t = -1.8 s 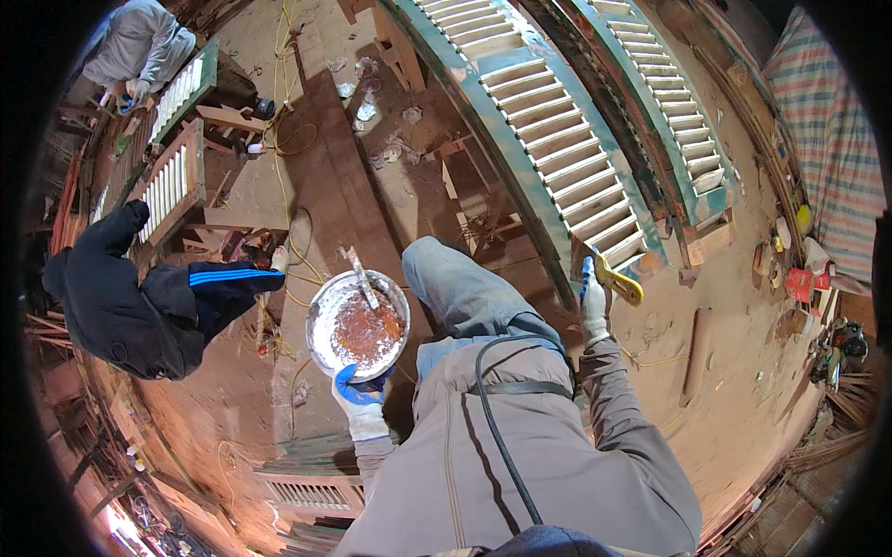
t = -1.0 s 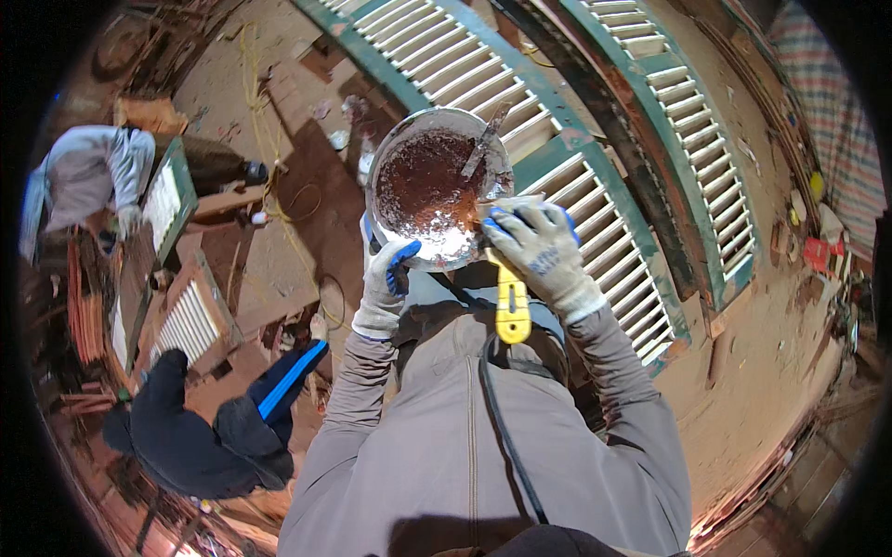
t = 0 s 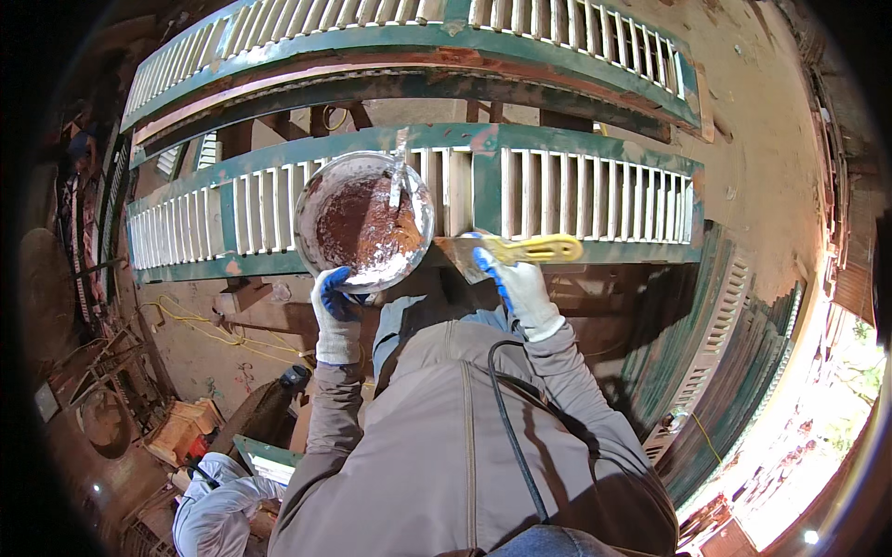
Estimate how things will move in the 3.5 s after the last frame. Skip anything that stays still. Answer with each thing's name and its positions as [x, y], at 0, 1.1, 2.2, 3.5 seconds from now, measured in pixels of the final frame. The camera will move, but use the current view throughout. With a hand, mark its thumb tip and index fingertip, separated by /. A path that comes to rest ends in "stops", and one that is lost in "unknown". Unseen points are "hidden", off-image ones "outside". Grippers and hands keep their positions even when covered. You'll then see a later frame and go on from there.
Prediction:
metal bowl of brown putty: [365, 221] [293, 193] [297, 190] [303, 201]
yellow-handled putty knife: [505, 252] [464, 295] [471, 287] [467, 156]
left hand: [339, 277]/[343, 271] [262, 225]/[264, 226] [261, 223]/[264, 225] [266, 236]/[269, 236]
right hand: [479, 256]/[477, 242] [473, 278]/[483, 263] [480, 277]/[483, 258] [470, 151]/[474, 134]

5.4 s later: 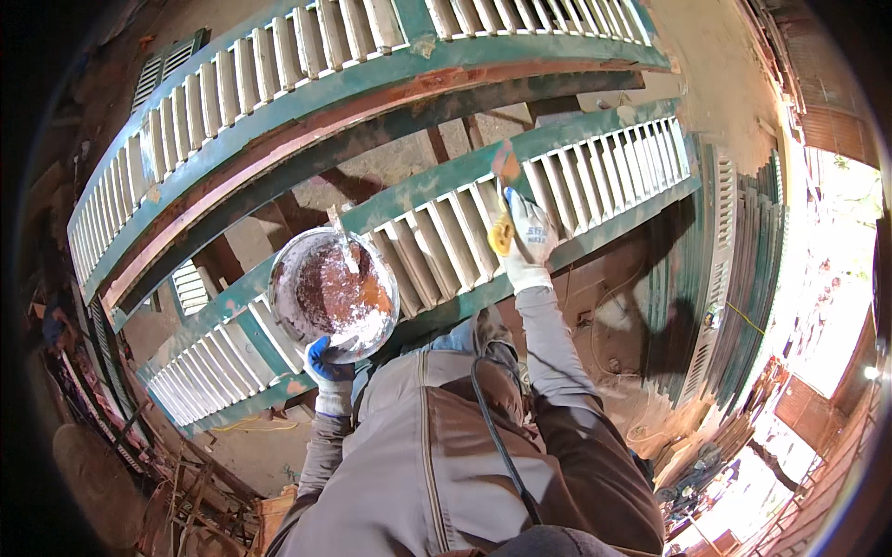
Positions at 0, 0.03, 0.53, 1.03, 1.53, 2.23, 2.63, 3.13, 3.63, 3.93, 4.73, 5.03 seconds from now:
metal bowl of brown putty: [334, 295] [334, 296] [341, 285] [347, 279] [325, 327] [374, 389] [314, 393] [276, 435] [264, 449] [283, 443] [311, 417] [307, 433]
yellow-handled putty knife: [503, 205] [507, 205] [530, 175] [523, 166] [500, 151] [440, 343] [376, 382] [353, 410] [305, 358] [328, 340] [353, 472] [332, 454]
left hand: [317, 344]/[321, 342] [318, 344]/[322, 343] [322, 335]/[325, 332] [331, 333]/[333, 331] [328, 380]/[327, 372] [404, 422]/[394, 417] [356, 419]/[341, 414] [304, 462]/[292, 442] [300, 473]/[290, 467] [315, 471]/[299, 458] [350, 447]/[339, 439] [331, 463]/[320, 452]
right hand: [512, 209]/[517, 187] [513, 210]/[517, 188] [532, 181]/[538, 164] [523, 166]/[524, 158] [487, 155]/[483, 142] [414, 353]/[388, 345] [349, 379]/[330, 377] [346, 398]/[319, 408] [336, 373]/[302, 378] [332, 363]/[329, 350] [349, 459]/[329, 463] [325, 449]/[306, 454]

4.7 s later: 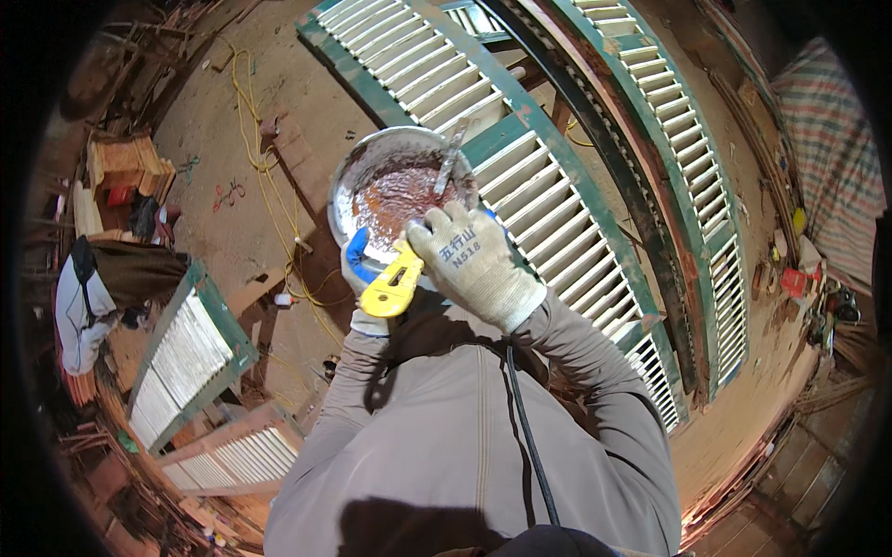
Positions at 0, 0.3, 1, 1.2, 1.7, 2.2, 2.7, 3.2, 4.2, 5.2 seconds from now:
metal bowl of brown putty: [401, 195] [378, 189] [391, 156] [386, 138] [395, 123] [418, 151] [377, 100] [374, 49] stops
yellow-handled putty knife: [406, 265] [448, 236] [416, 211] [385, 179] [383, 188] [488, 122] [532, 195] [424, 214] [408, 210] [427, 201]
left hand: [367, 248]/[368, 232] [334, 225]/[340, 208] [345, 182]/[355, 165] [347, 163]/[354, 145] [361, 140]/[355, 121] [356, 161]/[371, 147] [322, 111]/[330, 100] [327, 39]/[338, 37] [338, 37]/[349, 39] [342, 34]/[355, 39]
right hand: [430, 257]/[417, 230] [451, 226]/[438, 199] [413, 195]/[410, 183] [377, 164]/[373, 145] [385, 175]/[383, 166] [475, 154]/[458, 139] [504, 191]/[504, 184] [440, 217]/[455, 206] [419, 213]/[438, 204] [439, 210]/[463, 199]

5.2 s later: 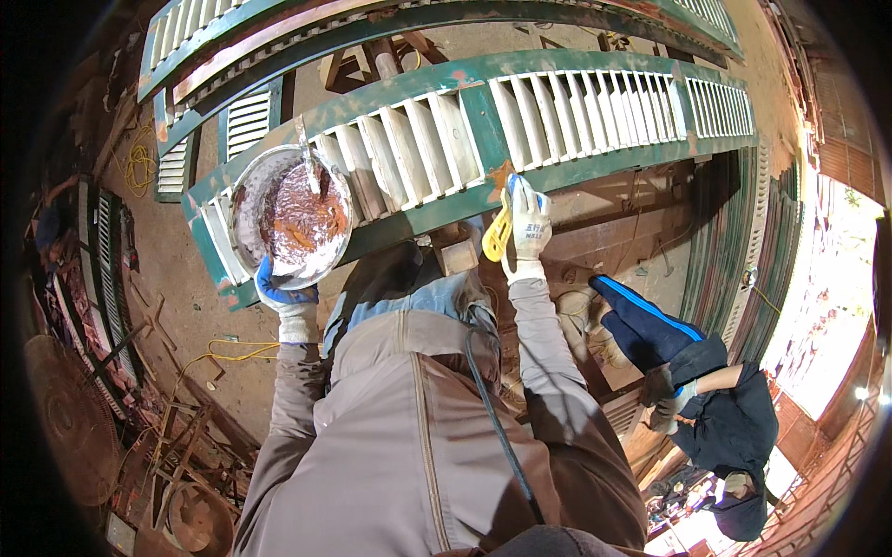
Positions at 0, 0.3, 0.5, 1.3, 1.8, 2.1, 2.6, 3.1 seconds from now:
metal bowl of brown putty: [290, 217] [290, 220] [290, 221] [291, 217] [290, 217] [294, 219] [295, 216] [292, 197]
yellow-handled putty knife: [502, 213] [490, 207] [484, 212] [501, 224] [506, 224] [501, 242] [515, 212] [473, 140]
right hand: [514, 205]/[516, 179] [505, 200]/[511, 176] [507, 204]/[512, 178] [502, 217]/[506, 193] [516, 212]/[511, 187] [511, 230]/[512, 203] [519, 204]/[516, 181] [489, 134]/[489, 114]

